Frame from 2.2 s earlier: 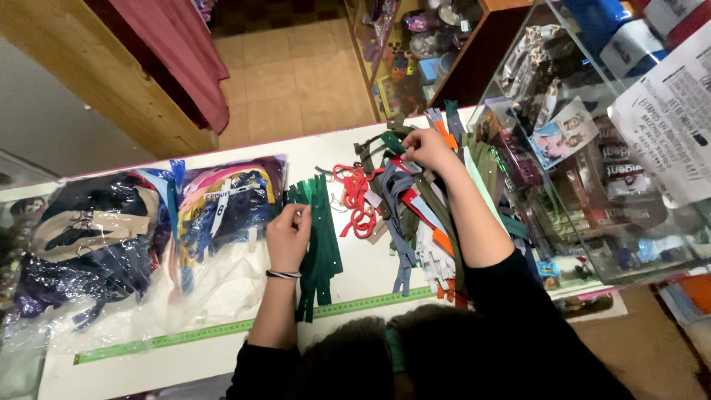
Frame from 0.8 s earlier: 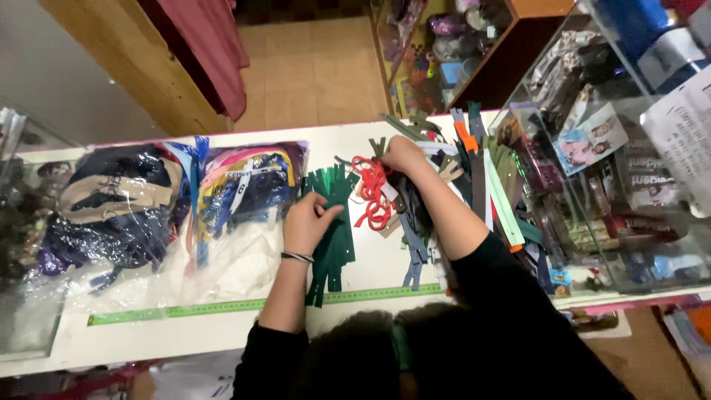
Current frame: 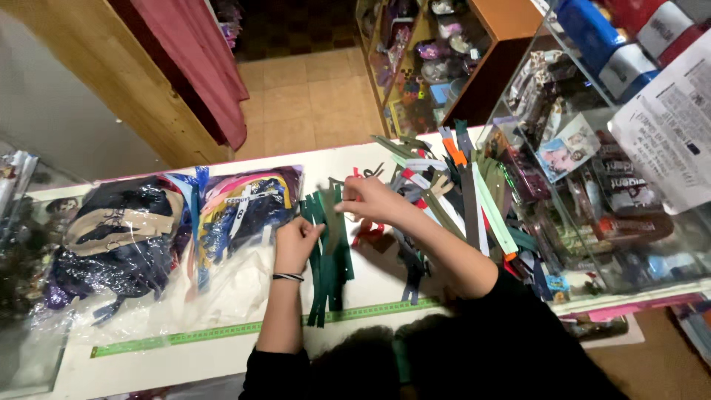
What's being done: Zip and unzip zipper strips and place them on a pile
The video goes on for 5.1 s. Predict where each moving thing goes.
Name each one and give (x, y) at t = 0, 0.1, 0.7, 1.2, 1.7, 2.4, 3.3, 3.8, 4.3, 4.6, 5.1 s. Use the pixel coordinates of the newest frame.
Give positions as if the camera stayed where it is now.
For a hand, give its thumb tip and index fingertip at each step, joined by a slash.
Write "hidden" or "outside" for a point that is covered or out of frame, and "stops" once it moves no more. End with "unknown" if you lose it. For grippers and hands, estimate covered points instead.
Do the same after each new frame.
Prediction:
olive green zipper: (330, 219) (311, 241) (311, 241) (311, 241) (311, 241) (311, 241) hidden hidden hidden hidden hidden
olive green zipper: (414, 143) (414, 143) (409, 138) (341, 188) (338, 232) (338, 232) (338, 232) (338, 232) (338, 232) hidden hidden
olive green zipper: (392, 149) (392, 149) (392, 149) (392, 149) (388, 148) (389, 137) (320, 206) (320, 206) hidden hidden hidden
olive green zipper: (440, 215) (440, 215) (440, 215) hidden hidden hidden (449, 241) (442, 212) (332, 227) stops
left hand: (319, 227)/(311, 233) (306, 223)/(304, 235) (306, 222)/(302, 229) (294, 209)/(300, 221) (305, 214)/(303, 221) (311, 218)/(308, 225) (326, 219)/(317, 216) (344, 232)/(333, 235) (331, 233)/(320, 229) (324, 237)/(309, 231) (332, 227)/(322, 224)
right hand: (340, 201)/(350, 196) (361, 190)/(369, 185) (412, 146)/(413, 141) (324, 199)/(319, 193) (391, 144)/(398, 137) (386, 135)/(392, 126) (410, 211)/(413, 202) (438, 209)/(441, 203) (375, 225)/(371, 218) (426, 234)/(421, 225) (435, 242)/(422, 234)

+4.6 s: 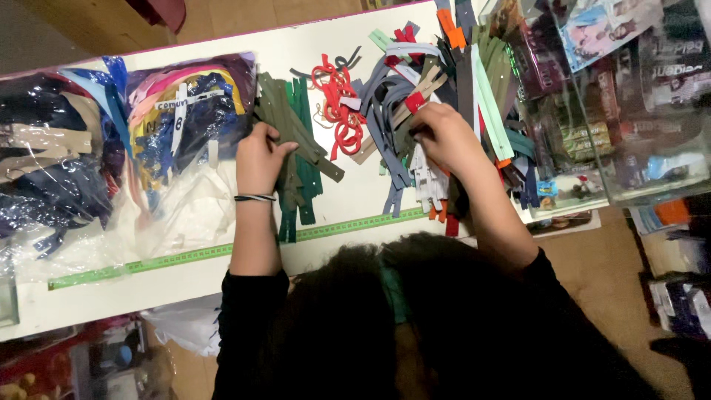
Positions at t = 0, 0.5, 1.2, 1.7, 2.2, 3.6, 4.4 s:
dark olive zipper: (407, 133) (403, 135) (348, 163) (285, 140) stops
mint green zipper: (490, 106) (490, 106) (490, 106) (490, 106) (490, 106) (480, 77) hidden
dark gray zipper: (464, 89) (464, 89) (464, 89) (464, 89) (464, 89) (464, 96) (492, 83)
left hand: (294, 145)/(275, 138) (302, 133)/(290, 130) (354, 193)/(354, 165) (287, 141)/(264, 135) (283, 127)/(273, 127) (279, 145)/(267, 138) (279, 144)/(268, 135)
right hand: (416, 138)/(411, 128) (425, 147)/(410, 138) (364, 165)/(372, 175) (413, 139)/(409, 135) (410, 144)/(400, 145) (472, 123)/(476, 112) (517, 116)/(515, 110)

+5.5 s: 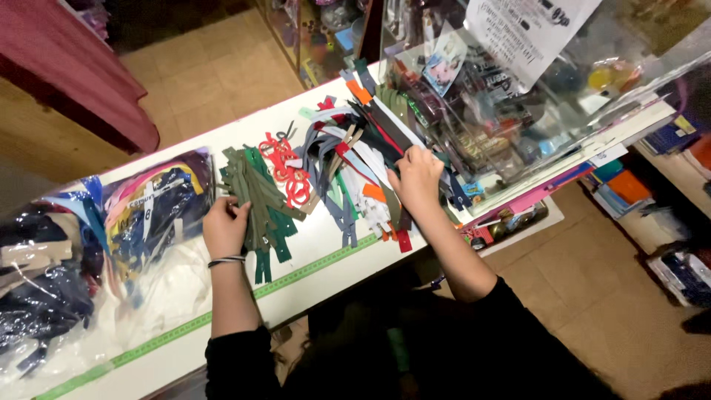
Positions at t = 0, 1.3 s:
left hand: (247, 205)/(236, 203) (226, 185)/(216, 181)
right hand: (392, 174)/(400, 171) (310, 212)/(302, 212)

